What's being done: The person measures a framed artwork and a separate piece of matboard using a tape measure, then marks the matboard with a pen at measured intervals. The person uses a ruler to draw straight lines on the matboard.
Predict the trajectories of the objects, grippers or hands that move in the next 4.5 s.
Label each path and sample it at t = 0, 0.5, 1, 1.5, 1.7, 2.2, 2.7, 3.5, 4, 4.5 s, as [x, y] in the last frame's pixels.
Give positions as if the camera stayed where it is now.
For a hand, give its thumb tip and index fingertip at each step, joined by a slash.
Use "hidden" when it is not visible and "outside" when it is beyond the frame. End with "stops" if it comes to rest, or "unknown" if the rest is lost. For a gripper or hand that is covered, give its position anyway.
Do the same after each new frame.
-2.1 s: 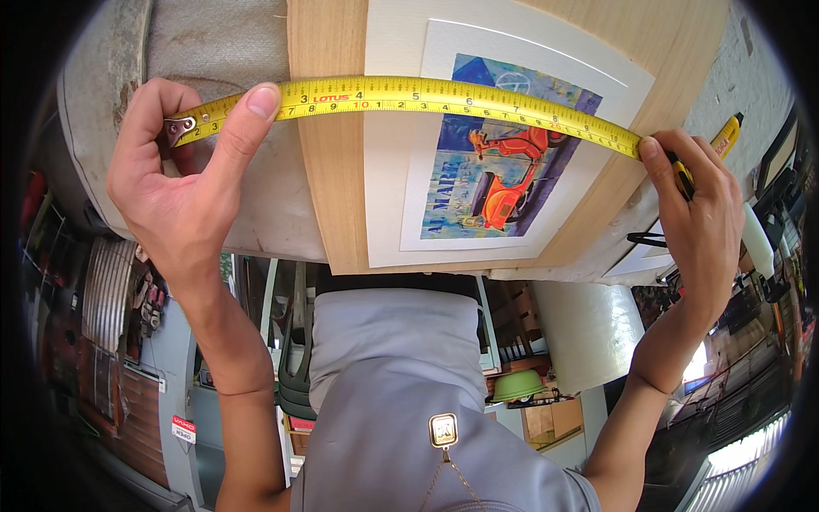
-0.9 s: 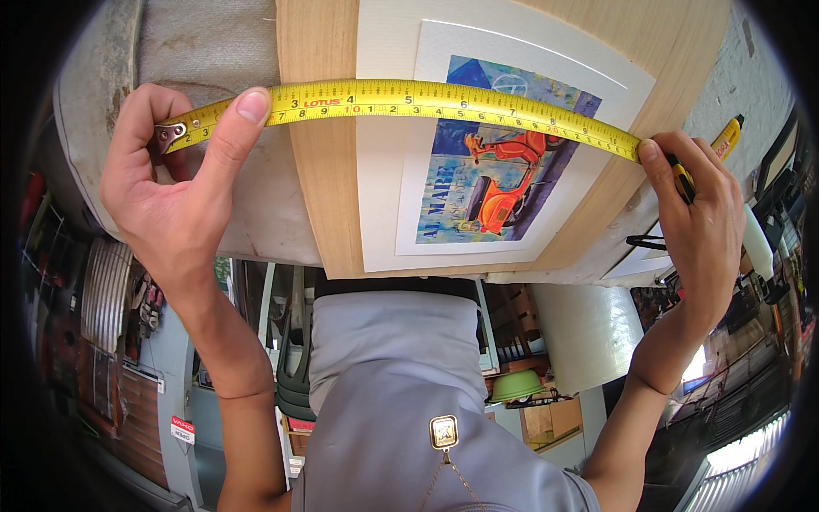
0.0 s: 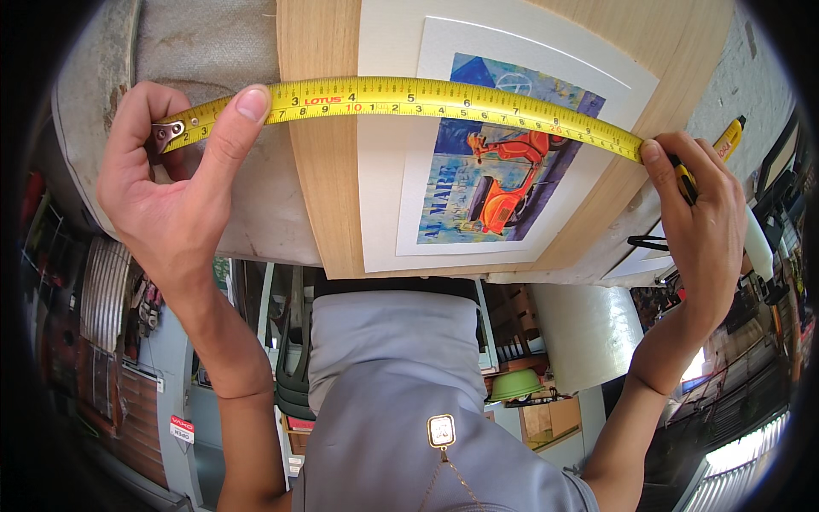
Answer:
yellow and black tape measure: [683, 180] [683, 182] [683, 182] [682, 181] [683, 184] [691, 194] [498, 401] [338, 317] [216, 98] [216, 72]

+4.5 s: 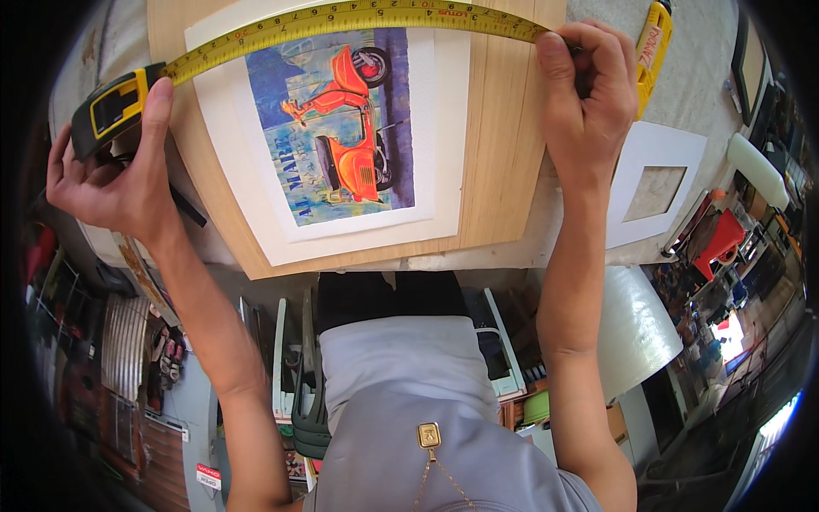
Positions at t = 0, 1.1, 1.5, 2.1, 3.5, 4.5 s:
yellow and black tape measure: [115, 115] [123, 124] [113, 143] [184, 261] [275, 388] [465, 323]
left hand: [164, 84]/[77, 125] [169, 100]/[75, 146] [160, 107]/[68, 175] [222, 231]/[138, 278] [324, 381]/[234, 399] [291, 349]/[276, 328]
right hand: [541, 39]/[556, 37] [546, 40]/[560, 34] [558, 44]/[578, 42] [518, 177]/[536, 171] [468, 342]/[474, 338] [456, 316]/[472, 273]

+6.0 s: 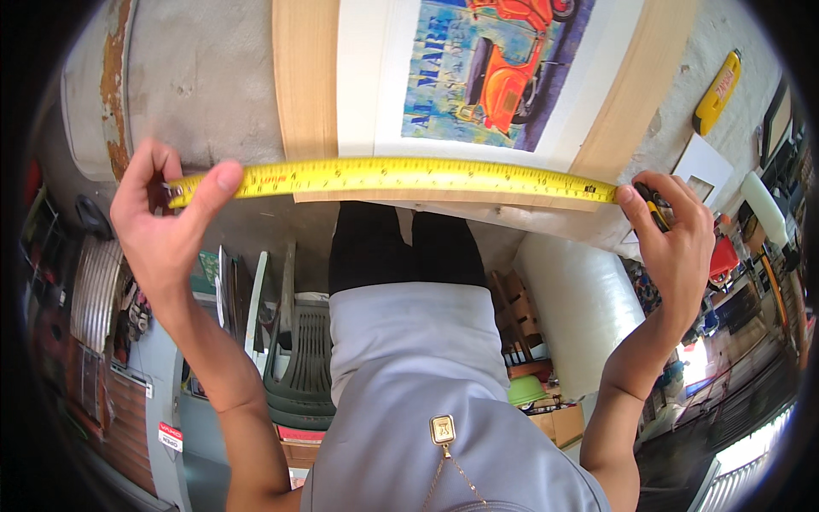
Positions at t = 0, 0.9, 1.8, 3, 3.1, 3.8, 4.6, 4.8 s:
yellow and black tape measure: [653, 207] [619, 210] [654, 189] [633, 184] [633, 183] [631, 182] [644, 192] [635, 185]
left hand: [226, 167]/[174, 185] [409, 141]/outside [258, 151]/[243, 140] [263, 142]/[240, 141] stops
right hand: [620, 189]/[640, 185] [592, 204]/[614, 190] [621, 173]/[638, 171] [622, 175]/[636, 174] [622, 173]/[636, 172] [620, 172]/[633, 171] [620, 171]/[634, 170] [620, 181]/[634, 179]

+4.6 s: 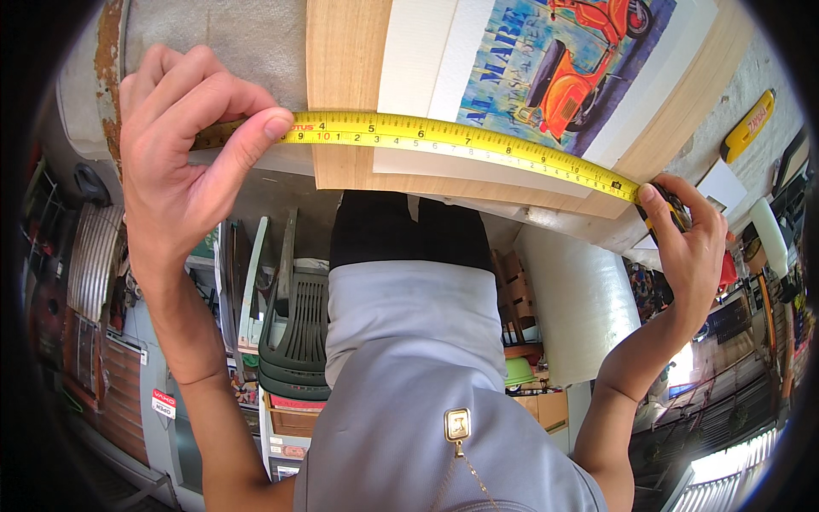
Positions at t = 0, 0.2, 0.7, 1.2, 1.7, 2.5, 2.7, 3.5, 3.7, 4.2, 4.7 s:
yellow and black tape measure: [665, 210] [669, 215] [490, 320] [444, 331] [253, 115] [302, 116] [304, 117] [371, 301] [450, 320] [479, 318] [563, 314]
right hand: [647, 186]/[658, 185] [645, 195]/[657, 194] [485, 331]/[489, 264] [476, 342]/[501, 305] [658, 177]/[662, 179] [646, 166]/[655, 170] [646, 165]/[655, 169] [629, 272]/[646, 261] [505, 350]/[553, 278] [455, 349]/[479, 257] [480, 277]/[475, 260]

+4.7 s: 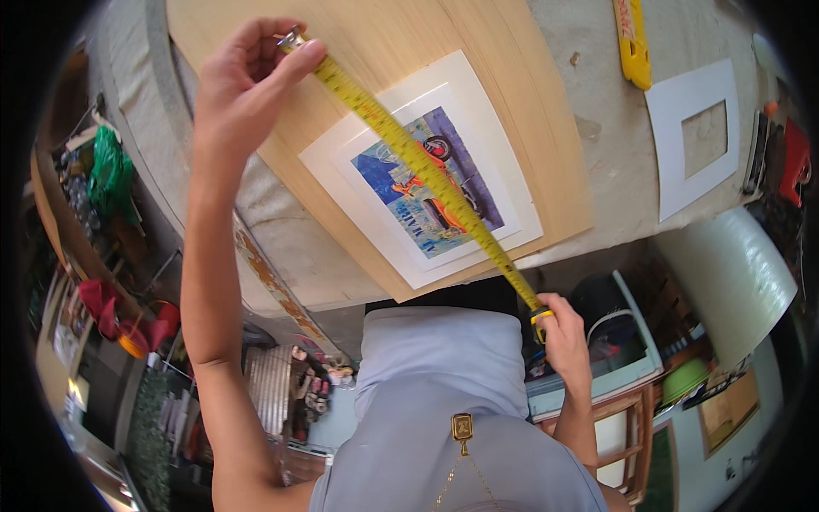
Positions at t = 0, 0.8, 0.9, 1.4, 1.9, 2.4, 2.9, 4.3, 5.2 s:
yellow and black tape measure: [544, 323] [526, 306] [525, 304] [525, 299] [525, 293] [524, 292] stops
left hand: [318, 55]/[297, 29] [392, 128]/[356, 41] [394, 131]/[358, 41] [392, 129]/[360, 38] [390, 131]/[359, 38] [384, 122]/[353, 38] stops
right hand: [538, 313]/[536, 302] [522, 296]/[523, 303] [522, 296]/[523, 303] [520, 298]/[522, 306] stops

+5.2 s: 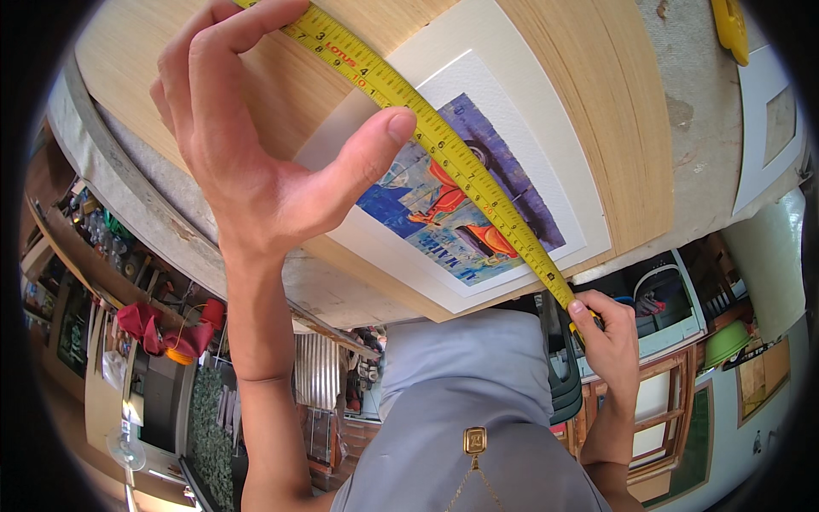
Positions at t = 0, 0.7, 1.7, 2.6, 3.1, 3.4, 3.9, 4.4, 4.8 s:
yellow and black tape measure: [584, 326] [622, 379] [277, 85] [319, 189] [310, 187] [314, 194] [310, 195] [309, 181] [293, 159]
left hand: [375, 117]/[288, 7] [372, 405]/[208, 359] [571, 264]/[602, 274] [566, 266]/[599, 283] [565, 268]/[600, 283] [565, 270]/[600, 282] [565, 270]/[600, 282] [566, 269]/[601, 282] [570, 266]/[605, 268]
right hand: [573, 304]/[573, 306] [600, 342]/[616, 297] outside outside outside outside outside outside outside

